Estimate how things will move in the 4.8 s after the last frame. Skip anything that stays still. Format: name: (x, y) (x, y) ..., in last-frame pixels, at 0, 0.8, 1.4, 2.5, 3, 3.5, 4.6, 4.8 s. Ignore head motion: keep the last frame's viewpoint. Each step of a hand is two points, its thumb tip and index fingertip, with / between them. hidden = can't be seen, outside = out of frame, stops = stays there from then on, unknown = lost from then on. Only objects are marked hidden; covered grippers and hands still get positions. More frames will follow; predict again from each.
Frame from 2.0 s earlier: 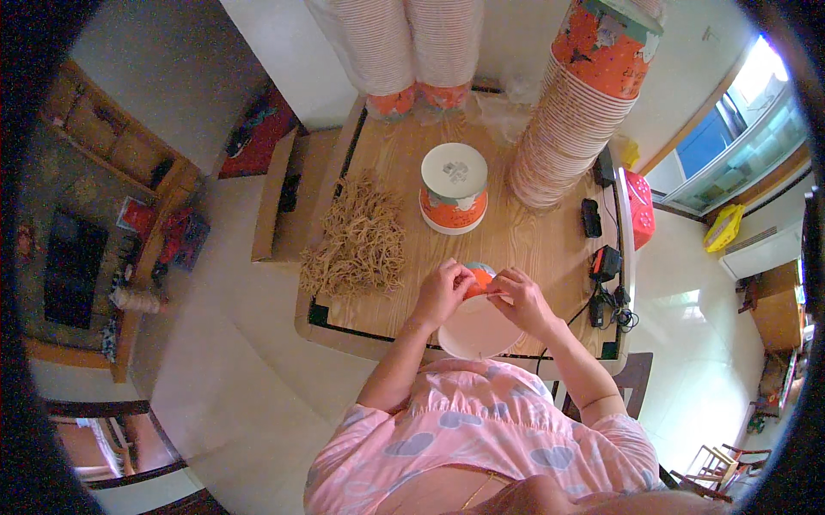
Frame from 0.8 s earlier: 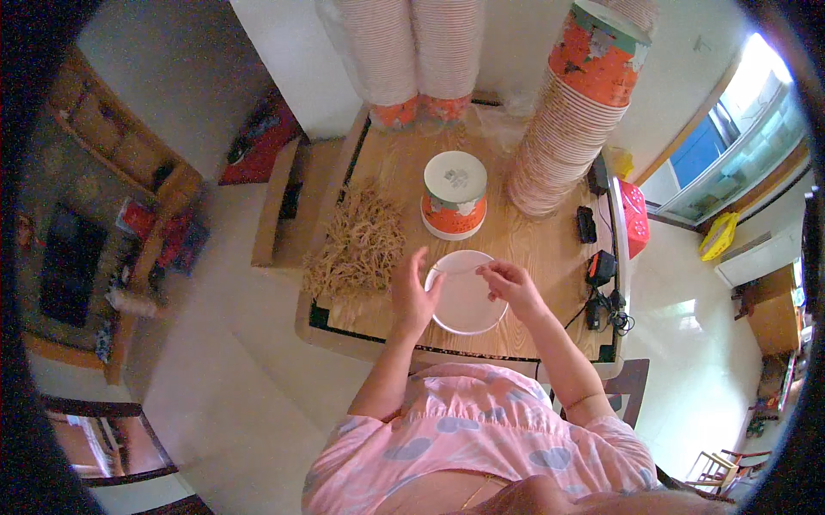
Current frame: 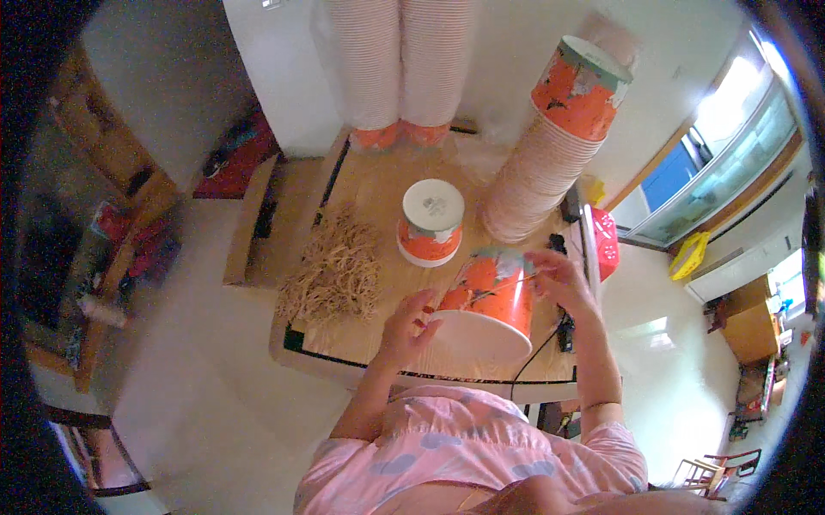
orange and green paper bucket: (487, 306) (597, 62) (579, 79) (571, 84) stops
orange and green paper bucket: (431, 221) (431, 221) (431, 221) (431, 221) (431, 221) (431, 221) (433, 236) (437, 237)
left hand: (435, 322)/(432, 292) (406, 319)/(405, 307) (407, 321)/(407, 312) (415, 327)/(416, 318) (423, 332)/(425, 324) (425, 335)/(425, 328) (396, 253)/(393, 251) (400, 251)/(399, 251)
right hand: (535, 281)/(529, 256) (650, 81)/(648, 61) (631, 87)/(625, 64) (746, 377)/(768, 339) unknown

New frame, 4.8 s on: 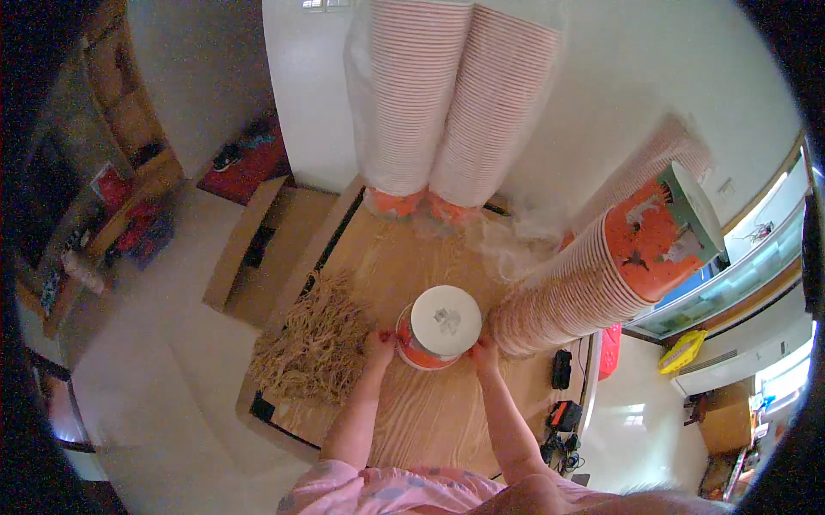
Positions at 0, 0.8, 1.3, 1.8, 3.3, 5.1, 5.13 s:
orange and green paper bucket: (438, 327) (440, 323) (440, 372) (437, 419) (431, 433) stops
left hand: (395, 334)/(394, 333) (390, 337)/(389, 337) (390, 351)/(390, 347) (388, 405)/(389, 400) (362, 426)/(361, 424) (462, 427)/(458, 426) (463, 426)/(458, 425)
right hand: (472, 337)/(470, 339) (472, 342)/(469, 345) (483, 357)/(479, 353) (477, 411)/(477, 409) (496, 434)/(498, 425) (483, 429)/(480, 425) (482, 428)/(480, 424)

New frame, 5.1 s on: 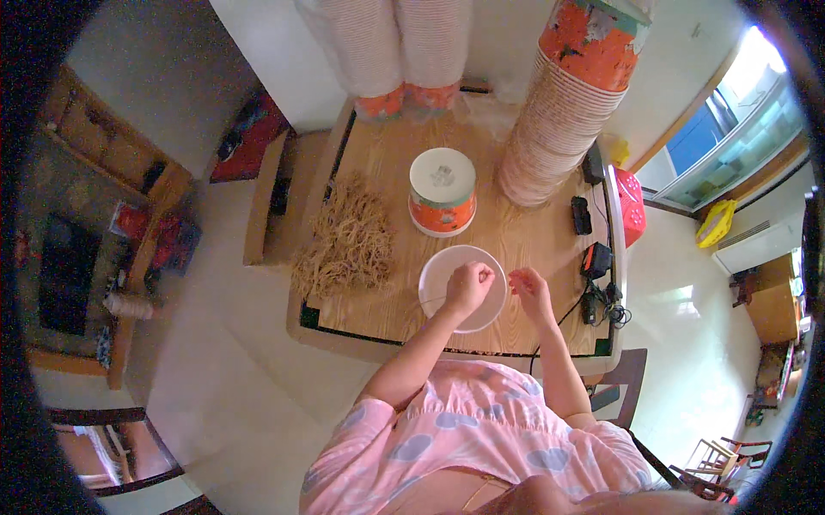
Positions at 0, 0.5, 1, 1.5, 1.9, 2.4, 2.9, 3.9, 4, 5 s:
orange and green paper bucket: (462, 288) (462, 289) (460, 296) (491, 327) stops
piece of tan twine: (437, 299) (493, 275) (498, 265) (491, 275) (493, 271) (496, 278) (480, 289) (479, 280) stops
left hand: (492, 277)/(488, 278) (492, 275)/(489, 275) (489, 270)/(489, 262) (489, 279)/(486, 276) (494, 278)/(487, 277) (493, 278)/(489, 279) (466, 290)/(462, 287) (476, 277)/(479, 281) stops
right hand: (514, 280)/(511, 278) (505, 277)/(501, 274) (502, 270)/(503, 270) (497, 269)/(498, 268) (497, 267)/(497, 266) (496, 265)/(501, 272) (495, 272)/(495, 271) (488, 278)/(490, 276) stops

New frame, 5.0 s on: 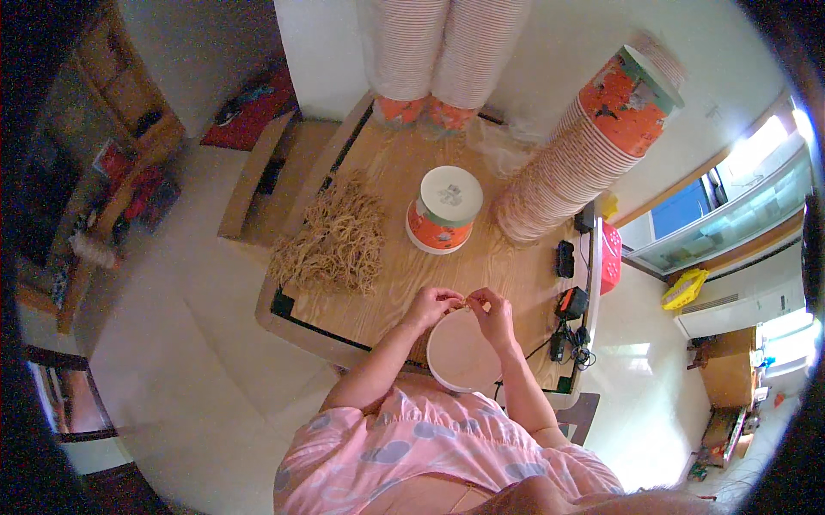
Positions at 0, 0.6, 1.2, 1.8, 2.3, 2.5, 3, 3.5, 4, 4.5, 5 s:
piece of tan twine: (465, 301) (456, 304) (460, 303) (445, 303) (454, 301) (453, 302) (451, 303) (448, 300) (449, 297) (452, 294) (457, 296)
left hand: (459, 301)/(460, 299) (447, 302)/(446, 302) (459, 305)/(459, 304) (439, 298)/(441, 296) (452, 304)/(451, 300) (450, 303)/(449, 301) (449, 301)/(449, 302) (442, 300)/(442, 299) (443, 296)/(444, 295) (445, 290)/(446, 295) (449, 283)/(447, 283)
right hand: (472, 301)/(472, 300) (467, 304)/(470, 296) (466, 304)/(469, 300) (454, 304)/(457, 302) (460, 300)/(461, 301) (458, 301)/(459, 301) (458, 302)/(460, 303) (457, 302)/(459, 300) (455, 299)/(459, 298) (457, 295)/(463, 296) (461, 289)/(459, 294)

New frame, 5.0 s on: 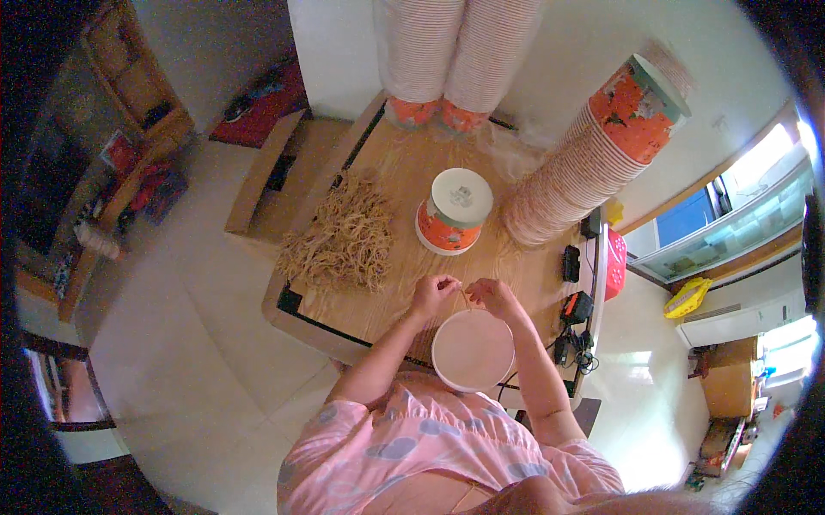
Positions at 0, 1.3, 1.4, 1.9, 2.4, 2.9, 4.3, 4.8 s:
piece of tan twine: (465, 296) (466, 294) (466, 295) (465, 295) (458, 295) (465, 309) (469, 313) (470, 316)
left hand: (457, 284)/(456, 283) (462, 289)/(458, 287) (462, 288)/(459, 287) (461, 288)/(456, 287) (449, 281)/(445, 281) (466, 315)/(473, 302) (466, 311)/(464, 311) (463, 306)/(459, 305)
right hand: (469, 290)/(467, 295) (466, 293)/(465, 300) (465, 294)/(465, 300) (468, 294)/(467, 299) (469, 306)/(470, 311) (471, 316)/(472, 320) (474, 320)/(477, 313) (479, 322)/(479, 316)

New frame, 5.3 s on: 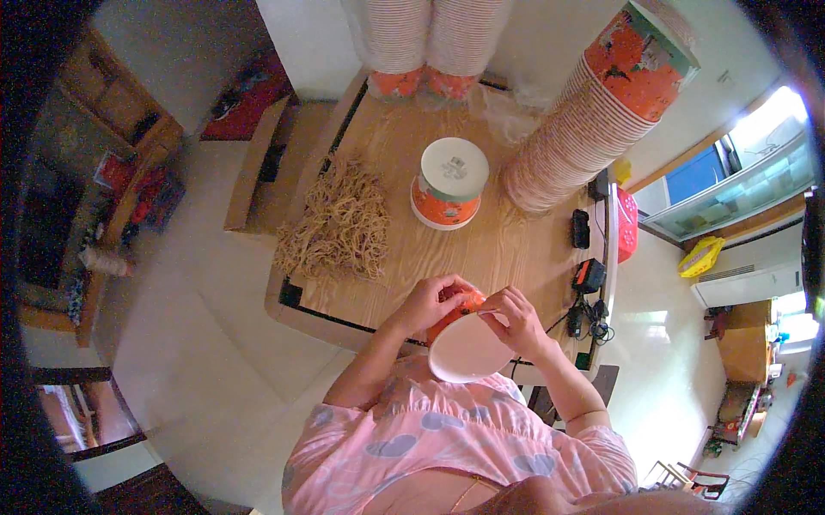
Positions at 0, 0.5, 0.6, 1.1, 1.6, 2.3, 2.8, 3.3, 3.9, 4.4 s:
orange and green paper bucket: (469, 337) (471, 330) (472, 331) (495, 283) (471, 310) stops
piece of tan twine: (474, 310) (468, 308) (469, 301) (442, 267) (409, 296) (452, 316) (439, 311) (425, 320) (422, 319) (411, 317)
left hand: (465, 298)/(466, 294) (470, 299)/(468, 297) (468, 295)/(468, 293) (415, 286)/(419, 278) (385, 282)/(388, 278) (442, 315)/(442, 312) (409, 310)/(410, 304) (415, 326)/(410, 319) (418, 327)/(411, 319) (398, 312)/(397, 312)
right hand: (486, 315)/(487, 311) (482, 319)/(478, 309) (482, 314)/(476, 300) (514, 250)/(514, 244) (512, 327)/(520, 311) (458, 319)/(461, 313) (442, 314)/(446, 311) (435, 322)/(434, 320) unknown

